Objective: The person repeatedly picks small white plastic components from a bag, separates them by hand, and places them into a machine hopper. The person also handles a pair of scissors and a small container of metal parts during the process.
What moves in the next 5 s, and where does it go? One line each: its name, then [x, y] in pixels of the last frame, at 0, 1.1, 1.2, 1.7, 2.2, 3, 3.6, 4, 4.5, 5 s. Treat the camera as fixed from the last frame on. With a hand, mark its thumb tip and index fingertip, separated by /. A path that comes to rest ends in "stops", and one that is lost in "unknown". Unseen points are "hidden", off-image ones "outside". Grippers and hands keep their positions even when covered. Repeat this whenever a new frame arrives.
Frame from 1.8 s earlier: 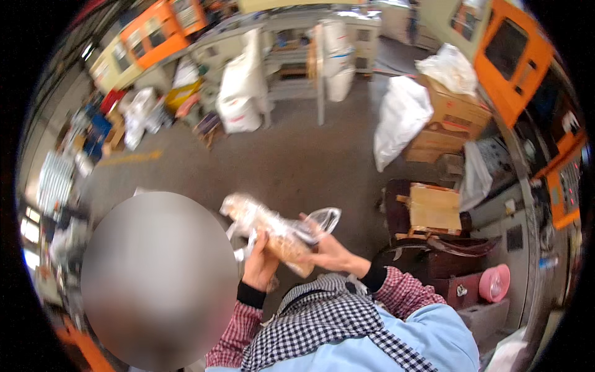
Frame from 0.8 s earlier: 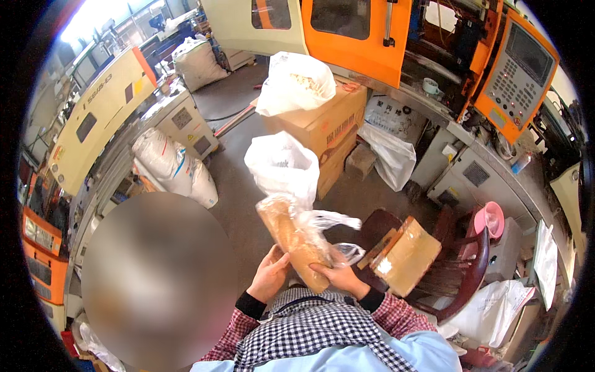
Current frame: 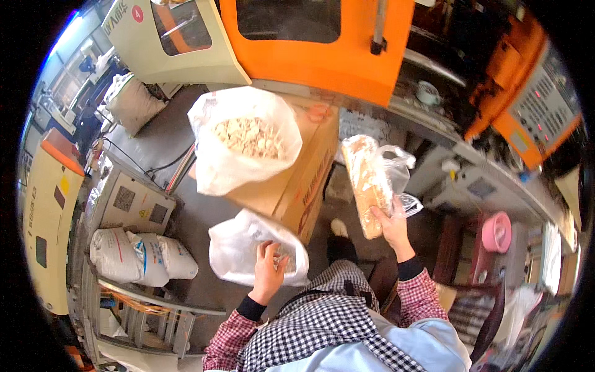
bread in clear plastic bag: [368, 184] [257, 104] [257, 108] [255, 108] [263, 96] stops
orange sliding machine door with window: [316, 37] [316, 37] [316, 37] [316, 37] [316, 37] [316, 37] [316, 37] [316, 37] outside outside
left hand: [286, 259]/[279, 244] [302, 198]/[288, 187] [303, 198]/[288, 186] [302, 189]/[289, 178] [305, 183]/[294, 170] [322, 164]/[319, 156] [354, 113]/[354, 102] [361, 46]/[353, 33] [362, 42]/[361, 46] [362, 43]/[361, 48]
right hand: [374, 209]/[384, 192] [267, 111]/[267, 106] [268, 114]/[268, 107] [269, 115]/[267, 101] [296, 111]/[299, 103] [328, 144]/[335, 145] [420, 119]/[420, 118] [417, 69]/[416, 65] [395, 8]/outside [394, 4]/outside

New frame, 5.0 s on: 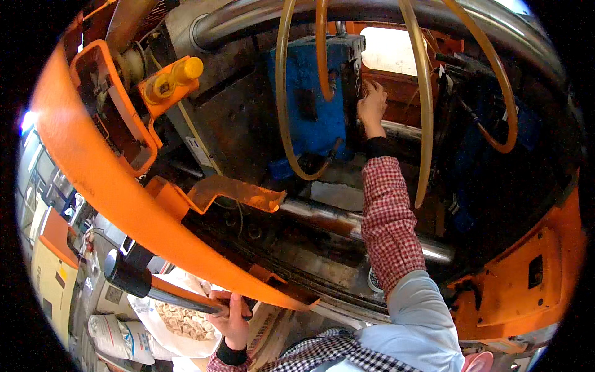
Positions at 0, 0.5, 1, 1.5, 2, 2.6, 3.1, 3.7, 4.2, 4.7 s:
orange sliding machine door with window: [116, 195] [183, 181] [263, 193] [344, 211] [369, 230] [307, 237] stops
white plastic sprue with round parts: hidden hidden hidden hidden hidden hidden [217, 298] [174, 327] [183, 328] [190, 332]
left hand: [232, 290]/[232, 297] [241, 292]/[241, 290] [348, 335]/[335, 323] [465, 368]/[471, 344] outside/[495, 352] [271, 349]/[270, 341] outside [177, 330]/[174, 326] [178, 326]/[181, 324] [186, 334]/[195, 332]
right hand: [363, 104]/[362, 84] [369, 91]/[372, 75] [380, 312]/[387, 307] [372, 329]/[375, 325] [371, 329]/[373, 325] [255, 323]/[254, 320] [216, 295]/[217, 295] [177, 327]/[171, 320] [177, 319]/[172, 313] [187, 313]/[182, 311]

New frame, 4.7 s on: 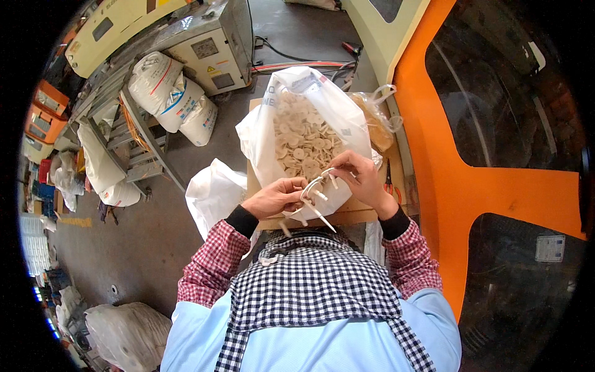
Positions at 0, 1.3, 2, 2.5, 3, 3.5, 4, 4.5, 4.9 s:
white plastic sprue with round parts: [314, 191] [289, 173] [317, 199] [298, 169] [328, 215] [303, 173] [296, 177] [284, 195] [222, 224]
left hand: [307, 190]/[318, 194] [283, 179]/[291, 177] [299, 198]/[301, 194] [294, 187]/[298, 186] [303, 215]/[316, 203] [294, 190]/[298, 189] [288, 189]/[299, 197] [274, 201]/[272, 199] [225, 235]/[222, 239]
right hand: [336, 170]/[334, 163] [314, 193]/[306, 181] [318, 176]/[315, 191] [303, 190]/[300, 181] [308, 193]/[308, 191] [314, 166]/[308, 150] [309, 208]/[293, 202] [318, 161]/[316, 165] [328, 192]/[327, 190]

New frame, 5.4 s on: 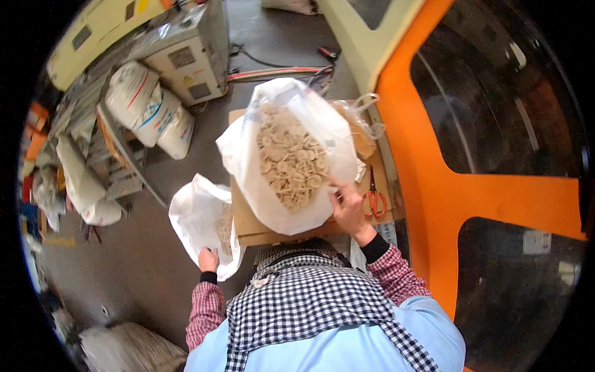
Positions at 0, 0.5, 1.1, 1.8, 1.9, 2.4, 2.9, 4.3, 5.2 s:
bread in clear plastic bag: [357, 130] [357, 130] [357, 130] [357, 130] [357, 130] [354, 125] [350, 129] [370, 142] [370, 142]
orange sliding machine door with window: [507, 270] [507, 270] [507, 270] [507, 270] [507, 270] [507, 270] [507, 270] [534, 283] [577, 234]
silver foil blister pack: [359, 170] [359, 170] [345, 154] [343, 152] [348, 153] [354, 164] stops
left hand: [217, 250]/[210, 253] [215, 241]/[212, 242] [243, 242]/[240, 244] [243, 247]/[241, 247] [240, 243]/[237, 243] [239, 244]/[237, 245] [244, 233]/[236, 231] [403, 292]/[413, 289] [467, 307]/[464, 304]
right hand: [335, 192]/[334, 182] [363, 164]/[370, 158] [336, 158]/[339, 154] [341, 159]/[341, 148] [344, 162]/[348, 151] [354, 151]/[364, 136] [354, 153]/[363, 140] outside [458, 333]/[467, 329]

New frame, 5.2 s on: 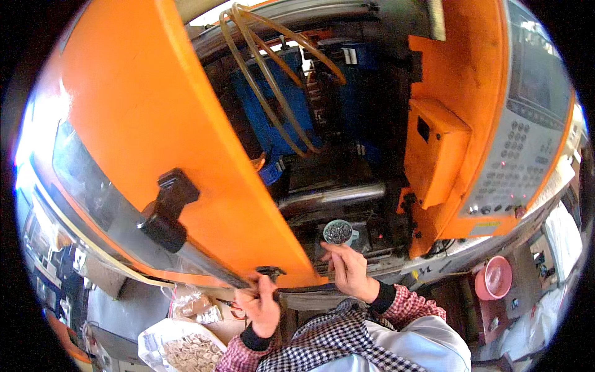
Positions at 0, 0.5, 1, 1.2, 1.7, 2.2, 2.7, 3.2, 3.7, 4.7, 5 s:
orange sliding machine door with window: [149, 158] [110, 196] [100, 212] [107, 207] [110, 203] [151, 232] stops
white plastic sprue with round parts: hidden [280, 116] [263, 112] [264, 109] [272, 109] [263, 287] [221, 344] [189, 353] hidden hidden hidden
handful of small metal pins: hidden hidden hidden hidden hidden hidden hidden hidden [340, 230] [329, 244] [325, 246]
left hand: [263, 276]/[263, 277] [199, 275]/[204, 281] [190, 282]/[191, 287] [192, 281]/[193, 287] [194, 279]/[194, 284] [266, 311]/[253, 298] [241, 349]/[244, 344] [203, 364]/[208, 366] [247, 336]/[243, 336] [319, 233]/[329, 233] [319, 238]/[328, 236]
right hand: [334, 253]/[325, 245] [293, 145]/[291, 144] [279, 105]/[277, 109] [278, 104]/[275, 107] [283, 105]/[283, 107] [284, 260]/[280, 266] [263, 349]/[258, 342] [267, 332]/[262, 318] [348, 231]/[340, 228] [335, 238]/[330, 235] [344, 230]/[340, 227]

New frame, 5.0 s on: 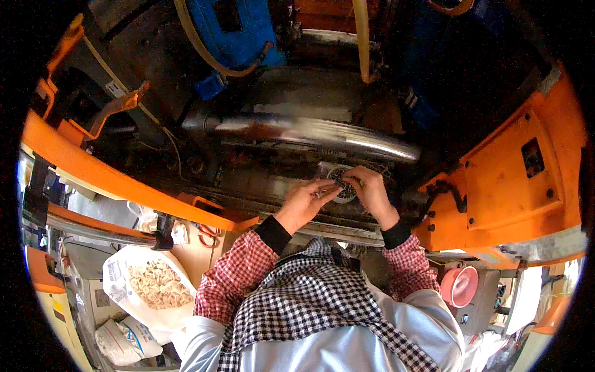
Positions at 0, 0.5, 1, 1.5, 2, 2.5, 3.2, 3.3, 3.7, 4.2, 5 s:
handful of small metal pins: [323, 193] [301, 205] [276, 222] [276, 217] [267, 200] [285, 200] [276, 214] [273, 217] [273, 213] [270, 215] [271, 186]
small metal pin: [341, 179] [325, 142] [293, 28] [295, 27] hidden hidden hidden hidden hidden hidden hidden
small metal pin: hidden hidden hidden hidden hidden [283, 193] [296, 14] [294, 12] [295, 13] [294, 14] hidden
left hand: [319, 180]/[330, 181] [301, 188]/[310, 190] [277, 209]/[282, 210] [274, 206]/[281, 203] [261, 183]/[273, 180] [274, 182]/[287, 182] [274, 204]/[285, 197] [271, 207]/[282, 201] [271, 202]/[282, 196] [268, 202]/[279, 198] [268, 171]/[277, 175]
right hand: [351, 180]/[347, 176] [331, 140]/[331, 136] [298, 29]/[303, 20] [297, 32]/[304, 23] [267, 140]/[268, 135] [290, 196]/[289, 190] [299, 14]/[303, 14] [295, 13]/[299, 14] [296, 13]/[299, 13] [295, 17]/[296, 13] [275, 178]/[273, 171]

